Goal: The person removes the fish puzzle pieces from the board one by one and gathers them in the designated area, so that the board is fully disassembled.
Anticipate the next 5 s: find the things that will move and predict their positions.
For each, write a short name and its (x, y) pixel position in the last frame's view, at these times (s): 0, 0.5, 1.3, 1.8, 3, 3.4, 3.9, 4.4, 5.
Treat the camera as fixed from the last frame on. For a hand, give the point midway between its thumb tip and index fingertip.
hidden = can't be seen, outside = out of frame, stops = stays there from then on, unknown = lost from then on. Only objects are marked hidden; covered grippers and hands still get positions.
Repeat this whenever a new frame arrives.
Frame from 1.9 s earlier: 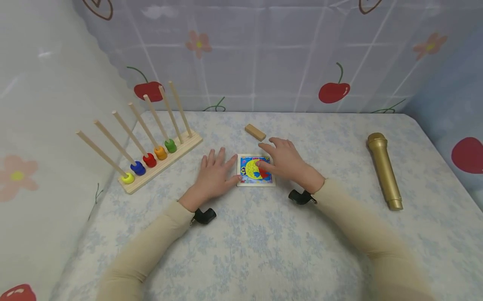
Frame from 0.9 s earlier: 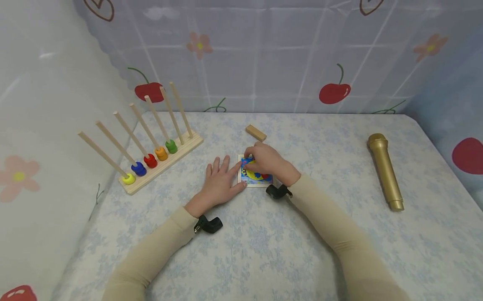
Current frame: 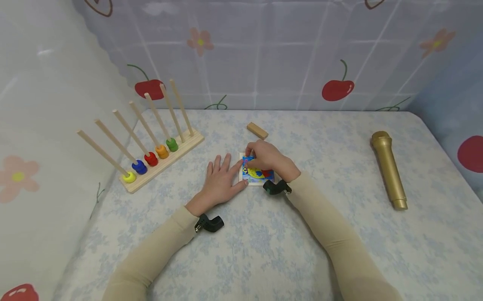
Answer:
blue corner puzzle piece: (248, 159) (247, 159) (248, 158) (246, 157) (291, 157) stops
right hand: (249, 161) (249, 161) (248, 161) (246, 158) (291, 156) stops

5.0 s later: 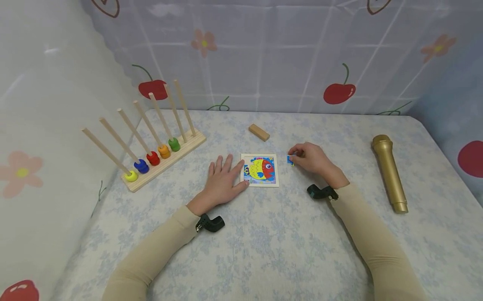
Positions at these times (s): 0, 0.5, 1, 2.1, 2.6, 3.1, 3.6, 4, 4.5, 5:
yellow and blue puzzle piece with fish fin: (258, 161) (258, 161) (258, 161) (257, 161) (256, 160) (257, 161) (257, 160) (257, 160) (257, 159) (279, 155)
right hand: (292, 157) (292, 156) (276, 150) (258, 159) (258, 159) (259, 159) (259, 160) (259, 160) (262, 157) (282, 152)

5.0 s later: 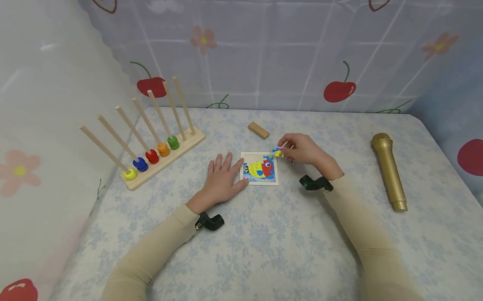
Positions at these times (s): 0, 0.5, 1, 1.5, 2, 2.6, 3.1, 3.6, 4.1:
yellow and blue puzzle piece with fish fin: (278, 153) (300, 156) (301, 157) (300, 158) (300, 159) (300, 158) (301, 158) (301, 158) hidden
right hand: (282, 150) (303, 153) (306, 155) (305, 156) (305, 156) (305, 156) (305, 155) (303, 151) (278, 149)

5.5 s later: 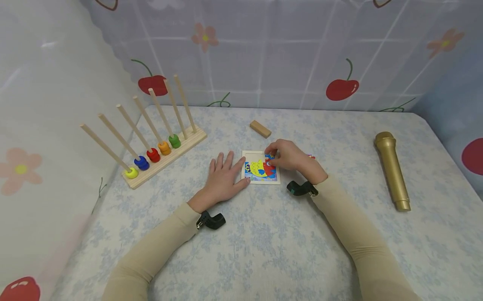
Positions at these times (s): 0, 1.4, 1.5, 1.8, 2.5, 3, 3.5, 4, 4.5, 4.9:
blue and red puzzle piece with fish eye: (269, 157) (270, 157) (270, 156) (269, 156) (274, 155) (307, 154) (319, 157) stops
right hand: (268, 159) (269, 159) (269, 159) (270, 157) (276, 151) (308, 151) (319, 154) stops

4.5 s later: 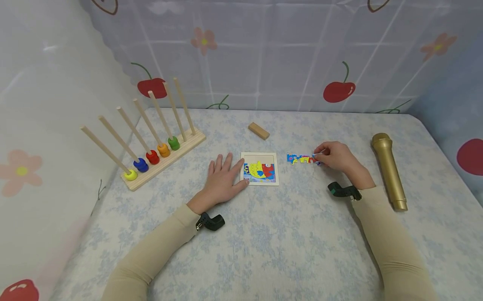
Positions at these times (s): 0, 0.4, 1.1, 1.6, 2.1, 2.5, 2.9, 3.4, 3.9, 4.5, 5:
right hand: (317, 156) (318, 157) (319, 154) (321, 150) (307, 143) (262, 148) (252, 158) (248, 167) stops

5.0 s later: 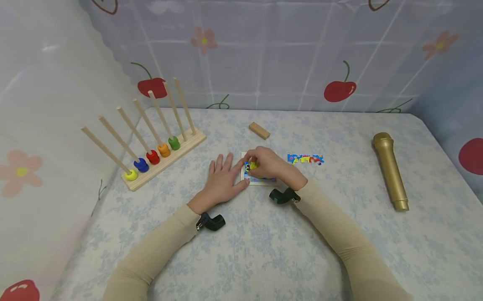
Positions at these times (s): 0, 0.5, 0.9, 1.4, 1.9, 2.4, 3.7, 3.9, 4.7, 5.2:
blue and yellow puzzle piece with fish tail: (248, 167) (248, 167) (248, 166) (257, 159) (289, 160) (293, 169) (293, 168) (293, 169) (293, 169) hidden
right hand: (249, 168) (250, 164) (251, 162) (260, 156) (291, 158) (296, 166) (296, 173) (296, 172) (289, 158) (262, 160)

